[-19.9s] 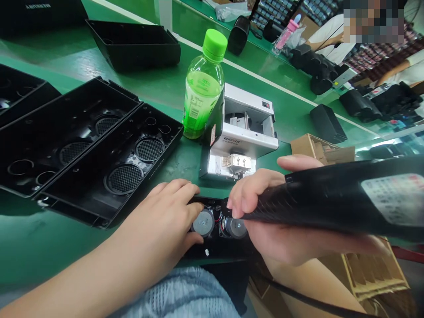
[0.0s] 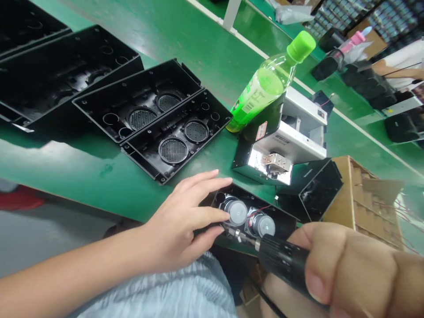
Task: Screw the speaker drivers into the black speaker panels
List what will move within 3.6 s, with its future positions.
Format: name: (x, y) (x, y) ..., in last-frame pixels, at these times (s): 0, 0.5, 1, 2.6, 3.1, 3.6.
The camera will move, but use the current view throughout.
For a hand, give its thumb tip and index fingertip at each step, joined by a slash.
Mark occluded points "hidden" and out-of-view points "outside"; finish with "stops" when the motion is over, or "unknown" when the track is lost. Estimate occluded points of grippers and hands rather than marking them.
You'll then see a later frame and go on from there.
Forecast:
black electric screwdriver: hidden hidden (280, 251) outside (404, 275) outside
black speaker panel with two drivers: (250, 221) (252, 220) (248, 219) (246, 221) (245, 238) hidden
left hand: (212, 221)/(228, 219) (219, 220)/(225, 222) (225, 259)/(222, 175) (219, 239)/(230, 179) (193, 241)/(222, 196) unknown

